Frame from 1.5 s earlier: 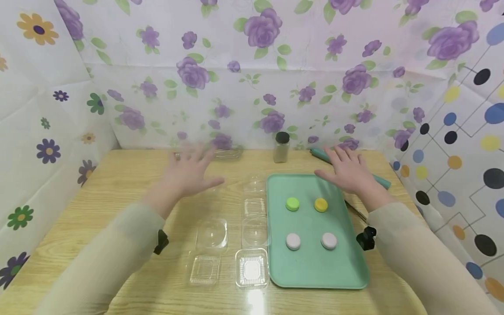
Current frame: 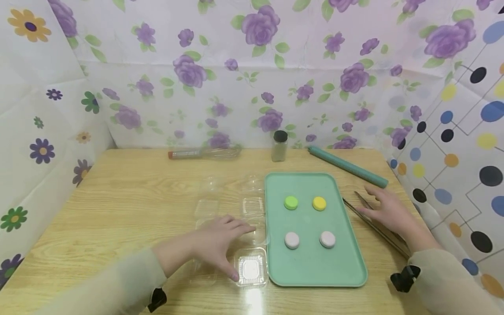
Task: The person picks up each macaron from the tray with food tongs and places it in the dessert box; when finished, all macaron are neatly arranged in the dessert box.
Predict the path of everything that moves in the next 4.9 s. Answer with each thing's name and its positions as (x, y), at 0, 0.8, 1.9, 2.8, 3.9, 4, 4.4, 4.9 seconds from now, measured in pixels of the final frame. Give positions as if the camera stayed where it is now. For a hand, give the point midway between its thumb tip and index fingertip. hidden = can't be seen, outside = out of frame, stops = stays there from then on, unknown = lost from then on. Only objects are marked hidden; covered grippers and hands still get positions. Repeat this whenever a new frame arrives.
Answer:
metal food tongs: (380, 228) (379, 227) (382, 222) (385, 242) (355, 239) (346, 240) (321, 250) (315, 254)
pale pink macaron: (328, 239) (328, 239) (328, 239) (328, 238) (292, 239) (284, 243) (262, 257) (256, 262)
left hand: (245, 248) (245, 256) (245, 255) (246, 260) stops
right hand: (355, 197) (356, 205) (340, 212) (338, 238) (304, 240) (296, 243) (276, 255) (270, 259)

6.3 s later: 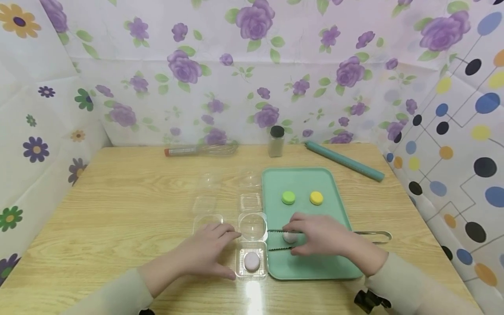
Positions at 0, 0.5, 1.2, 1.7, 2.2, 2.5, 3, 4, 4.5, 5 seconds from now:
metal food tongs: (329, 238) (346, 226) (349, 232) (348, 229) (340, 220) (334, 212) (313, 197) (300, 194) stops
pale pink macaron: (290, 236) (290, 236) (289, 234) (287, 229) (283, 218) (278, 208) (260, 193) (251, 196) stops
left hand: (236, 252) (207, 254) (205, 254) (214, 243) (232, 207) (237, 193) (241, 191) (243, 195) stops
right hand: (284, 240) (300, 224) (304, 234) (303, 229) (298, 219) (292, 210) (274, 196) (264, 197) stops

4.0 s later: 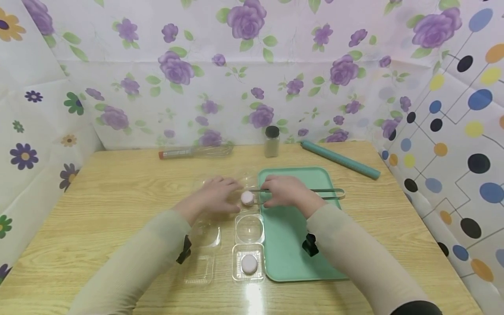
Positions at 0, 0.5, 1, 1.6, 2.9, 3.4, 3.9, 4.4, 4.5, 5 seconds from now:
metal food tongs: (297, 194) (296, 193) (299, 193) (326, 195) (373, 210) (365, 210) (345, 198) (290, 193) (281, 192) (258, 196)
yellow macaron: (313, 197) (313, 197) (313, 197) (313, 197) (313, 197) (312, 197) (292, 187) (241, 189) (232, 188) (211, 196)
left hand: (239, 196) (240, 196) (240, 195) (223, 192) (191, 201) stops
right hand: (260, 198) (260, 199) (262, 195) (285, 193) (328, 201) (320, 201) (300, 191) (251, 191) (242, 191) (221, 197)

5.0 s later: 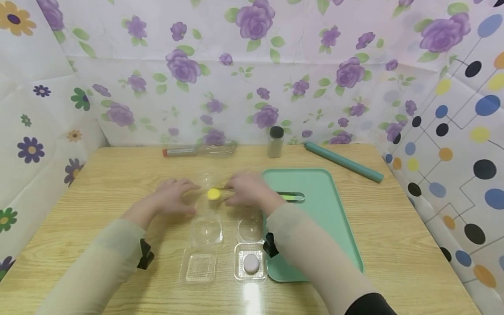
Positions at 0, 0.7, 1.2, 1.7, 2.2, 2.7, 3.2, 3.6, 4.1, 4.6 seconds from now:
metal food tongs: (261, 196) (252, 199) (251, 200) (260, 198) (293, 198) (323, 203) (334, 206) (335, 208) (333, 206) (297, 214)
yellow macaron: (214, 194) (207, 200) stops
green macaron: (288, 198) (288, 198) (288, 198) (288, 198) (288, 198) (288, 198) (288, 198) (288, 198) (284, 193) (242, 212)
left hand: (197, 197) (197, 198) (197, 198) (197, 197) (197, 197) (198, 202) (201, 233) (200, 256) (193, 266) (195, 266)
right hand: (224, 196) (218, 202) (217, 203) (223, 195) (253, 194) (282, 196) (291, 199) (293, 201) (289, 197) (252, 213)

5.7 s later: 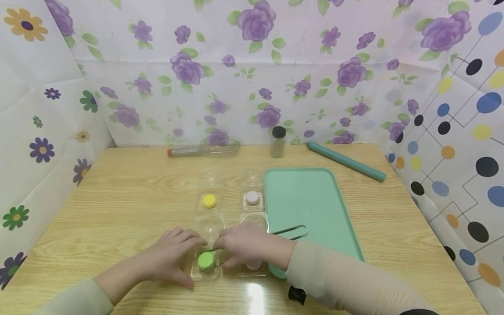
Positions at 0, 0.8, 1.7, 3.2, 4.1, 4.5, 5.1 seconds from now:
metal food tongs: (257, 244) (257, 247) (301, 223) (385, 220) (390, 229) stops
left hand: (200, 262) (200, 262) (203, 254) (229, 225) (236, 222) stops
right hand: (217, 256) (219, 257) (263, 218) (353, 196) (328, 193) (281, 217) (265, 222)

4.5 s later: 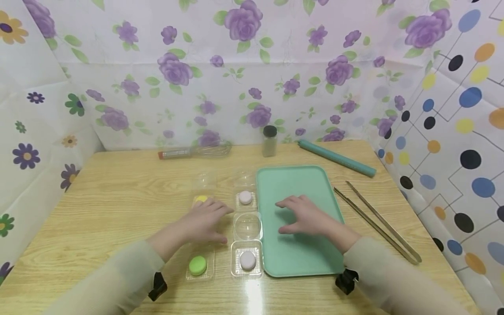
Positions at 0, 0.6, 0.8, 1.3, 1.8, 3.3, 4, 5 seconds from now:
clear plastic dessert box lid: (247, 226) (247, 226) (247, 225) (247, 224) (247, 223) (248, 213) (244, 213) (247, 226)
left hand: (228, 223) (230, 224) (231, 224) (233, 222) (234, 217) (235, 208) (235, 210) (237, 224)
right hand: (274, 216) (258, 221) (257, 222) (257, 219) (257, 216) (255, 205) (252, 204) (254, 225)

